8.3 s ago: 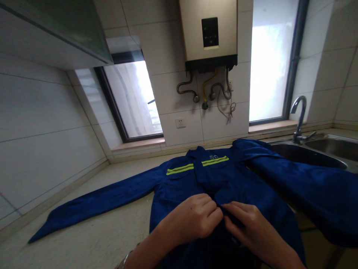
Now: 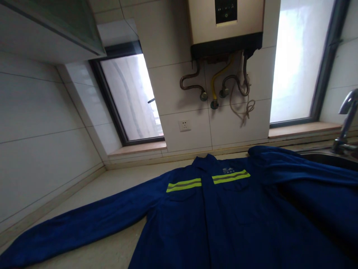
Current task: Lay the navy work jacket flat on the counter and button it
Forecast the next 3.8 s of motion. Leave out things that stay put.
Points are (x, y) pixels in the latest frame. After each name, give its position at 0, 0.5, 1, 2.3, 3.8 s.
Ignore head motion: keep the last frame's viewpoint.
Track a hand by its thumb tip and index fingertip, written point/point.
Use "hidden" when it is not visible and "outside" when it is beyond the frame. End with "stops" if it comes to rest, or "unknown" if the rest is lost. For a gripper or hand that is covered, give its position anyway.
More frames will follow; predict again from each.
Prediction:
navy work jacket with reflective stripes: (213, 217) (212, 220) (212, 225) (214, 229) (213, 232)

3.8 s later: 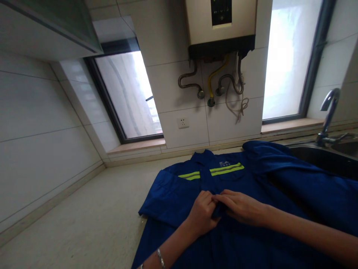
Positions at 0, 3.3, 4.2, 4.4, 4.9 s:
left hand: (218, 212)/(220, 205) (81, 178)/(87, 178) (208, 198)/(216, 188) (205, 184)/(207, 183) (213, 190)/(216, 187)
right hand: (228, 209)/(213, 200) (278, 141)/(276, 132) (228, 205)/(220, 200) (227, 199)/(219, 195) (247, 208)/(229, 203)

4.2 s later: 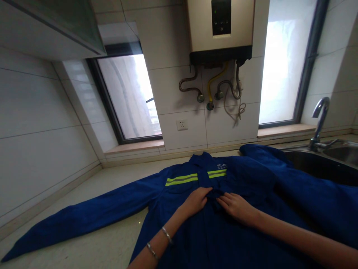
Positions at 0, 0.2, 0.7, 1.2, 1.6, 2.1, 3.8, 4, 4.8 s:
left hand: (206, 199)/(214, 190) (203, 185)/(206, 184) (212, 189)/(214, 187) (217, 197)/(225, 195) (224, 229)/(227, 197) (218, 209)/(222, 201) (169, 164)/(171, 160) (159, 175)/(157, 171) (150, 186)/(144, 184)
right hand: (225, 206)/(217, 201) (224, 200)/(216, 196) (242, 206)/(226, 201) (245, 210)/(228, 207) (242, 208)/(230, 207) (238, 207)/(228, 207) (312, 110)/(302, 114) unknown

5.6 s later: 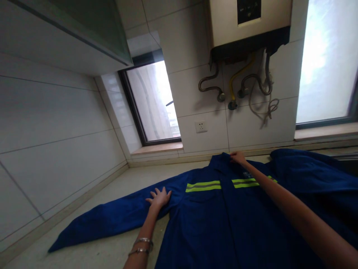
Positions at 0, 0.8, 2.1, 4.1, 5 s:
navy work jacket with reflective stripes: (228, 217) (235, 225) (236, 220) stops
left hand: (170, 190)/(164, 189) (212, 177)/(215, 176) (212, 167)/(209, 169) (229, 163)/(231, 165) (216, 165)/(212, 164)
right hand: (230, 157)/(230, 158) (241, 181)/(242, 175) (248, 165)/(248, 165) (238, 169)/(233, 167) (245, 160)/(236, 161)

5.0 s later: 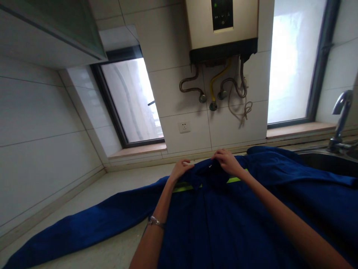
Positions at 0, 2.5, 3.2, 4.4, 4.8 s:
navy work jacket with reflective stripes: (210, 217) (210, 211) (209, 207) stops
right hand: (219, 159)/(212, 160) (217, 162)/(217, 159) (209, 153)/(209, 154) unknown

